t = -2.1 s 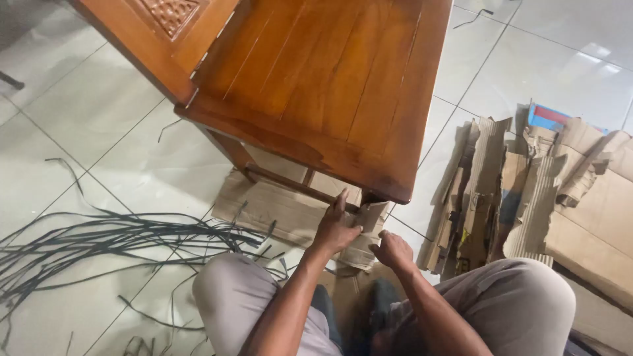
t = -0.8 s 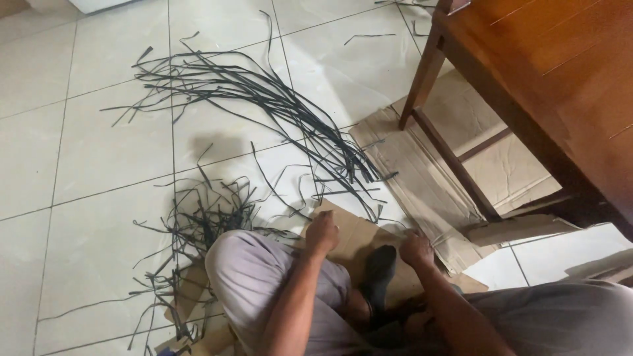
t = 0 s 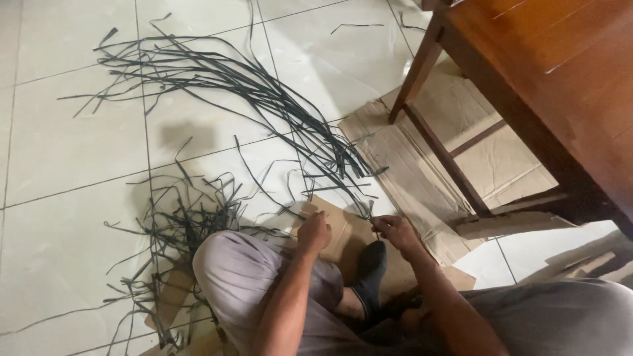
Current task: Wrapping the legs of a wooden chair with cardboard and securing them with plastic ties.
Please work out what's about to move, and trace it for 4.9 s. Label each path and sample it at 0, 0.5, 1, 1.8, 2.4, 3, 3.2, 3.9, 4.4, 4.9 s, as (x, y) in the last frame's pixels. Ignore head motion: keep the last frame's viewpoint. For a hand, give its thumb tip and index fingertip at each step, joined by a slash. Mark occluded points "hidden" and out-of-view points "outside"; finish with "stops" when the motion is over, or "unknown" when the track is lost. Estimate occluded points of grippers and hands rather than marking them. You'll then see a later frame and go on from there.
black plastic tie: (376, 227) (349, 229) (357, 235) (377, 230) (423, 249) (523, 254) (571, 251) outside (579, 237) (585, 234)
folded brown cardboard strip: (512, 225) (512, 225) (512, 225) (512, 225) (512, 225) (512, 225) (512, 225) (545, 213) (606, 203) (606, 203)
left hand: (326, 225)/(327, 216) (311, 241)/(310, 225) (304, 229)/(298, 222) (383, 263)/(378, 257) (390, 218)/(400, 221) (521, 235)/(514, 226) (554, 228)/(535, 204) (561, 221)/(537, 210) (597, 235)/(600, 235) (579, 218)/(581, 213)
right hand: (375, 221)/(374, 220) (344, 235)/(344, 227) (356, 239)/(355, 232) (378, 216)/(370, 216) (444, 260)/(438, 266) (528, 257)/(519, 267) (582, 268)/(575, 279) outside (585, 251)/(580, 259) (591, 247)/(582, 253)

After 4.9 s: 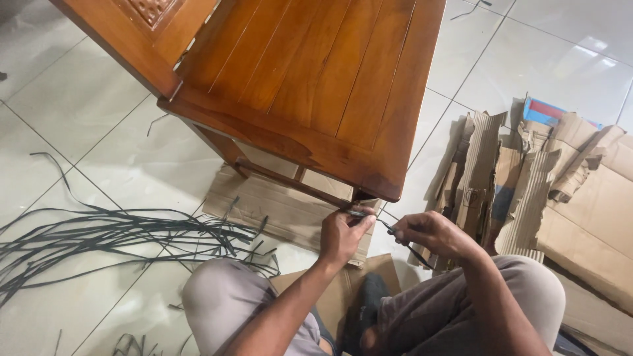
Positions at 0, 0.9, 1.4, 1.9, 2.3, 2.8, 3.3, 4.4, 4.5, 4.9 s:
black plastic tie: (388, 227) (381, 230) (377, 231) (374, 234) (371, 232) (370, 240) (362, 245) (354, 242) (353, 242) (354, 248)
left hand: (374, 220)/(374, 214) (373, 231)/(377, 224) (371, 227)/(372, 222) (369, 229)/(365, 223) (365, 227)/(361, 222) (368, 231)/(362, 228) (358, 236)/(355, 236) (353, 245)/(350, 238) (354, 244)/(351, 238) (349, 240)/(349, 235)
right hand: (398, 235)/(399, 240) (380, 238)/(382, 239) (378, 233)/(379, 236) (376, 243)/(380, 244) (373, 236)/(375, 239) (369, 241)/(371, 242) (363, 255)/(366, 255) (355, 258)/(356, 260) (356, 258)/(358, 258) (352, 259)/(359, 263)

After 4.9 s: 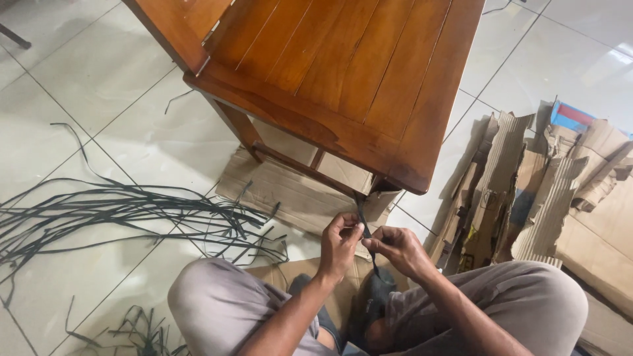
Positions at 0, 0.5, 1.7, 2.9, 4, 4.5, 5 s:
black plastic tie: (367, 233) (361, 234) (367, 232) (366, 230) (376, 223) (440, 223) (455, 195)
thin black plastic strip: hidden hidden hidden hidden hidden (313, 203) (319, 231)
left hand: (362, 225)/(363, 220) (355, 221)/(354, 221) (363, 230)/(360, 218) (365, 231)/(358, 214) (351, 219)/(345, 209) (304, 218)/(304, 208) (316, 229)/(317, 220)
right hand: (365, 244)/(371, 249) (365, 244)/(367, 251) (379, 221)/(372, 227) (368, 239)/(366, 234) (393, 221)/(390, 222) (478, 192)/(480, 192) (464, 170)/(463, 171)

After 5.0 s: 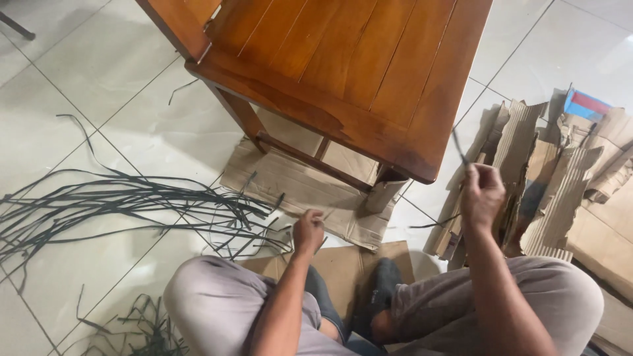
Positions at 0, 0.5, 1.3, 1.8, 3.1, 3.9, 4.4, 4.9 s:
black plastic tie: (463, 193) (426, 214) (408, 204) (392, 185) (392, 197) (395, 200) (379, 196) (375, 198)
thin black plastic strip: (322, 227) (311, 253) stops
left hand: (319, 224)/(321, 215) (388, 190)/(370, 168) (407, 185)/(392, 155) (379, 178)/(369, 169) (391, 189)/(394, 202) (390, 202)/(395, 208) (381, 205)/(388, 211) (383, 204)/(388, 205)
right hand: (473, 167)/(472, 168) (404, 188)/(408, 181) (393, 184)/(398, 179) (386, 188)/(398, 189) (393, 205)/(390, 202) (403, 201)/(402, 204) (375, 195)/(380, 202) (372, 195)/(374, 198)

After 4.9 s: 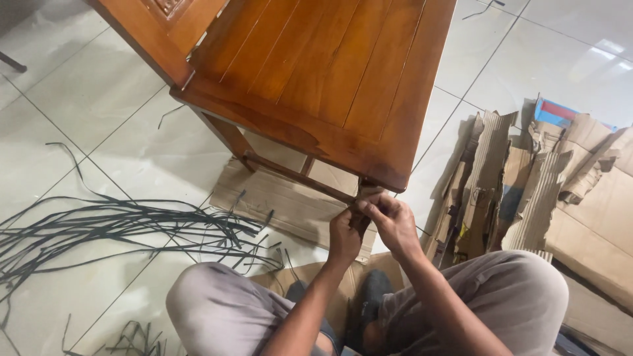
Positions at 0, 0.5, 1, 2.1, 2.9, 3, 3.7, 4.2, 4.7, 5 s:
black plastic tie: (359, 208) (363, 206) (368, 214) (374, 204) (368, 205) (369, 202) (379, 200) (376, 205) (374, 191) (383, 192)
left hand: (368, 213)/(372, 214) (372, 208)/(374, 210) (375, 206)/(379, 204) (372, 203)/(375, 212) (360, 201)/(369, 213) (357, 197)/(371, 204) (376, 210)/(384, 196) (370, 208)/(369, 208) (355, 203)/(354, 203) (373, 210)/(371, 215)
right hand: (354, 204)/(357, 208) (362, 217)/(370, 224) (377, 245)/(384, 249) (379, 214)/(379, 205) (378, 209)/(378, 206) (378, 207)/(377, 205) (376, 207)/(377, 207) (380, 209)/(384, 207) (389, 191)/(400, 200) (406, 192)/(406, 201)

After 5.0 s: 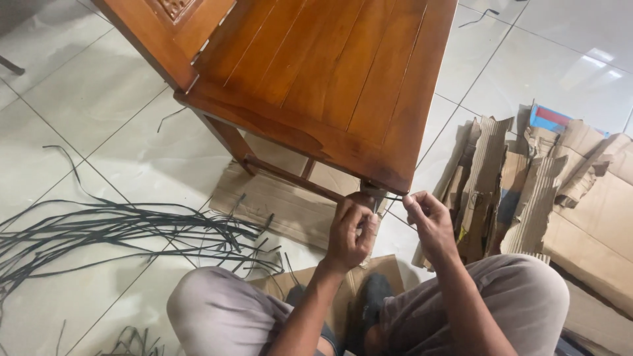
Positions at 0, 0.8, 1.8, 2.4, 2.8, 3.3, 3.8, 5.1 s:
black plastic tie: (384, 197) (383, 199) (381, 206) (372, 205) (378, 203) stops
left hand: (374, 215)/(372, 220) (377, 204)/(374, 208) (377, 216)/(378, 220) (368, 211)/(376, 209) (374, 207)/(378, 202) (376, 206)/(378, 203) (374, 203)/(377, 202) (365, 198)/(365, 199)
right hand: (407, 197)/(406, 206) (397, 202)/(407, 172) (387, 211)/(386, 209) (375, 211)/(374, 205) (379, 209)/(377, 206) (385, 207)/(388, 206) (378, 208)/(378, 203) (393, 209)/(394, 201)

